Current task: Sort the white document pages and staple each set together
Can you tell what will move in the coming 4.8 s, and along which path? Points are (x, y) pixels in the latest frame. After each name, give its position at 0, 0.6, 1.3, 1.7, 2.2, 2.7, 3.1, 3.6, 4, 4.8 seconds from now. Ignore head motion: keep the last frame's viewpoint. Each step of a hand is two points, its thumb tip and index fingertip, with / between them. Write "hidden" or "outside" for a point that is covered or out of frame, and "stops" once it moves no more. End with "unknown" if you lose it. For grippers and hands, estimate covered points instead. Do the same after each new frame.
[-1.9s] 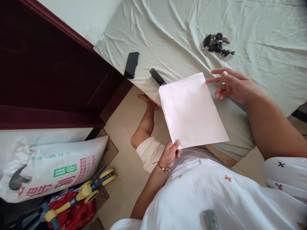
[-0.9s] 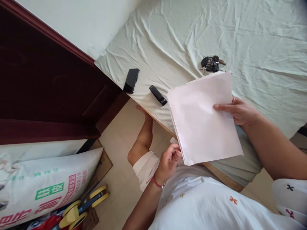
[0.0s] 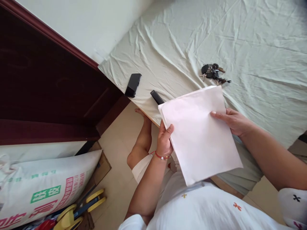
stack of white document pages: (201, 134) (207, 142) (210, 143) (213, 145) (216, 148) (212, 151) (206, 149) (199, 148) (201, 151) (199, 156)
left hand: (174, 124)/(171, 113) (182, 127)/(176, 111) (176, 118)/(178, 118) (174, 120)/(181, 127) (176, 122)/(183, 127) (173, 126)/(172, 135) (170, 123)/(171, 128) (171, 127)/(172, 135) (178, 131)/(176, 140) (179, 146)/(173, 156)
right hand: (209, 115)/(209, 119) (211, 112)/(211, 121) (211, 111)/(210, 120) (214, 108)/(207, 99) (190, 116)/(190, 121) (187, 119)/(189, 125) (183, 114)/(184, 119) (184, 107)/(185, 112) (174, 111)/(177, 116) (174, 116)/(184, 119)

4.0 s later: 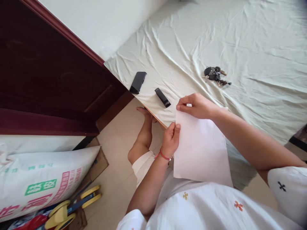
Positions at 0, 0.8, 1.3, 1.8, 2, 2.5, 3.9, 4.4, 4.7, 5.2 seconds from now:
stack of white document pages: (201, 144) (200, 149) (189, 143) (189, 132) (196, 130) (204, 132) (202, 118) stops
left hand: (180, 125)/(178, 135) (182, 139)/(174, 150) (164, 137)/(166, 147) (165, 133)/(168, 140) (170, 130)/(172, 139) (170, 112)/(166, 117) (167, 106)/(166, 108) (163, 103)/(166, 99) (161, 103)/(166, 100) (165, 102)/(167, 101)
right hand: (178, 107)/(180, 112) (178, 112)/(187, 115) (203, 106)/(203, 108) (203, 103)/(200, 108) (202, 108)/(202, 110) (202, 109)/(207, 113) (195, 93)/(199, 90) unknown

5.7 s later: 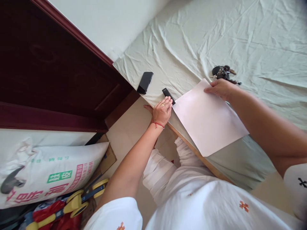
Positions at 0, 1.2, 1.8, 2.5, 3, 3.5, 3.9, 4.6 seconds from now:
left hand: (170, 104)/(174, 101) (176, 119)/(182, 119) (177, 119)/(182, 119) (177, 120)/(183, 120) (176, 120)/(182, 121) (174, 120)/(179, 122) (173, 111)/(177, 111) (176, 105)/(180, 109)

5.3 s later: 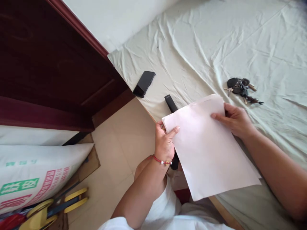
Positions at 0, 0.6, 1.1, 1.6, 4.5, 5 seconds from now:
stack of white document pages: (209, 147) (205, 143) (205, 137) (205, 142) (212, 144) (214, 144)
left hand: (182, 126)/(168, 121) (174, 125)/(172, 123) (170, 122)/(169, 121) (167, 121)/(168, 122) (174, 121)/(164, 119) (175, 121)/(171, 123)
right hand: (211, 118)/(210, 108) (214, 112)/(216, 108) (224, 103)/(226, 107) (232, 101)/(233, 99) (225, 105)/(226, 98) (221, 108)/(222, 100)

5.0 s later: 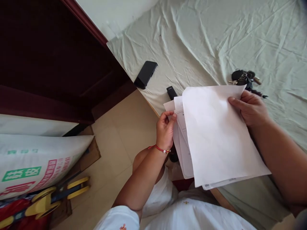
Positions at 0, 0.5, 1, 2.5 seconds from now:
stack of white document pages: (216, 137) (216, 132) (214, 131) (214, 127)
right hand: (226, 101)/(227, 93) (250, 91)/(249, 93) (247, 91)/(243, 90) (231, 97)/(234, 89)

